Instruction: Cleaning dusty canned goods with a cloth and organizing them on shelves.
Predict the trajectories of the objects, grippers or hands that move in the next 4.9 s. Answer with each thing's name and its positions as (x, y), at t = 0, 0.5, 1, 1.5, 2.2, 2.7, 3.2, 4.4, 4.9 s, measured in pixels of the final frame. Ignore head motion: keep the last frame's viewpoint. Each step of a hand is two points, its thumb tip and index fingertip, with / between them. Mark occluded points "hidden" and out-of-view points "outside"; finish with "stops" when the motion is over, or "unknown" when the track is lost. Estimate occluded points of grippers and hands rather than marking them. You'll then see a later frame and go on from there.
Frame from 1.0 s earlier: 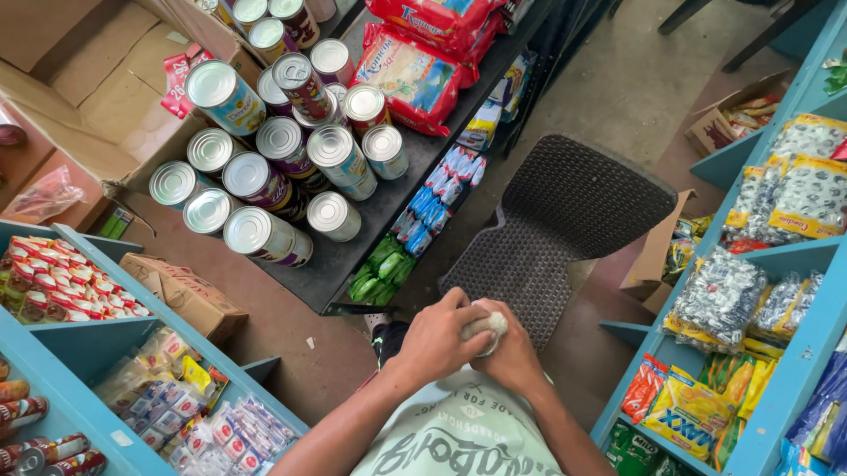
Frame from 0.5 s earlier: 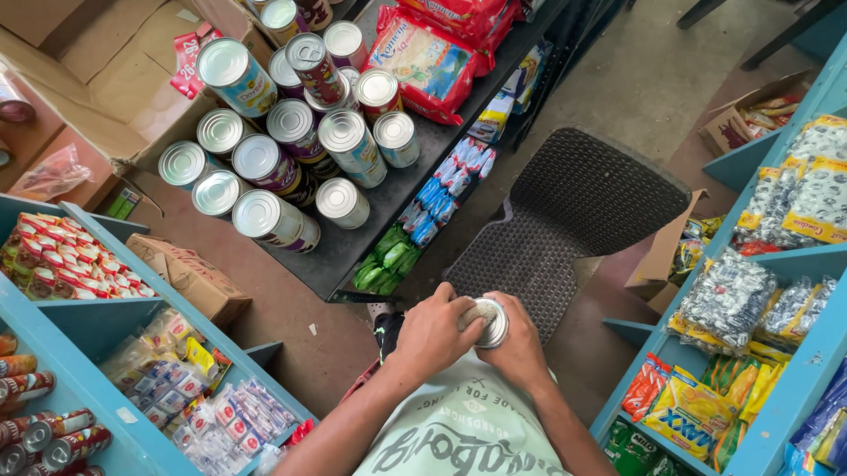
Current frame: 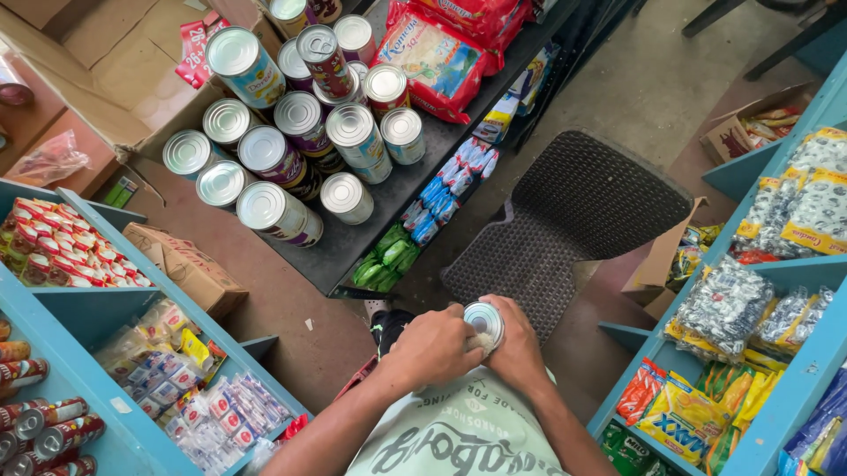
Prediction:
beige cleaning cloth: (474, 344) (459, 358) (472, 346) (396, 301) (442, 361) (454, 355) (459, 355) (452, 361) (452, 344)
left hand: (481, 352)/(466, 340) (483, 335)/(476, 335) (471, 353)/(464, 344) (450, 312)/(451, 311) (468, 353)/(464, 350) (484, 333)/(483, 332) (475, 348)/(477, 336) (476, 347)/(474, 342) (483, 316)/(481, 311)
right hand: (473, 353)/(482, 301) (472, 340)/(481, 303) (473, 340)/(478, 300) (483, 347)/(476, 296) (476, 342)/(473, 304) (477, 333)/(483, 297) (477, 328)/(489, 294) (476, 334)/(478, 296) (481, 341)/(481, 297)

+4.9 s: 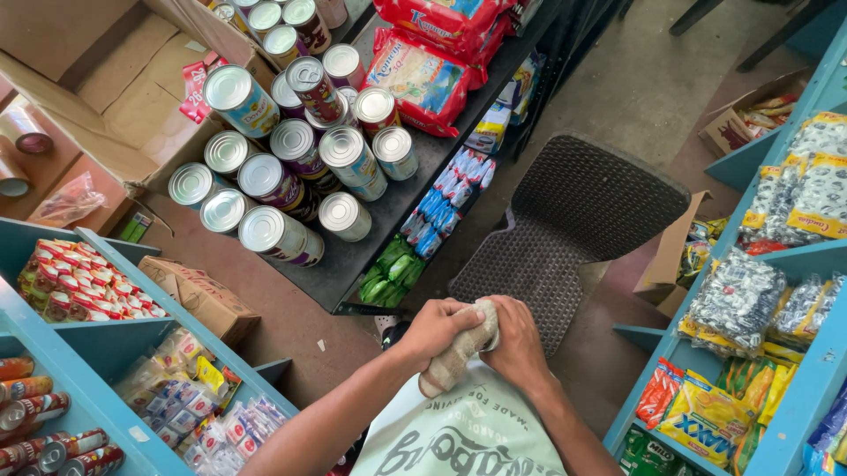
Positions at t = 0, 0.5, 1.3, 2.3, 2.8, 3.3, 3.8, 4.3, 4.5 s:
small silver-topped tin can: (488, 333) (486, 329) (480, 326) (487, 325) (495, 320) (491, 315) (493, 342) (490, 340) (490, 347)
beige cleaning cloth: (458, 352) (457, 336) (454, 369) (475, 295) (481, 324) (496, 332) (487, 322) (479, 322) (492, 337)
left hand: (486, 321)/(484, 316) (468, 323)/(470, 311) (482, 346)/(482, 350) (481, 309)/(478, 288) (483, 336)/(480, 322) (500, 349)/(498, 326) (498, 351)/(495, 331) (478, 331)/(471, 320) (488, 351)/(485, 338)
right hand: (488, 347)/(484, 303) (490, 347)/(483, 301) (482, 347)/(479, 304) (477, 349)/(485, 298) (484, 349)/(495, 296) (486, 342)/(484, 297) (490, 351)/(490, 302) (489, 369)/(485, 315) (478, 364)/(478, 316)

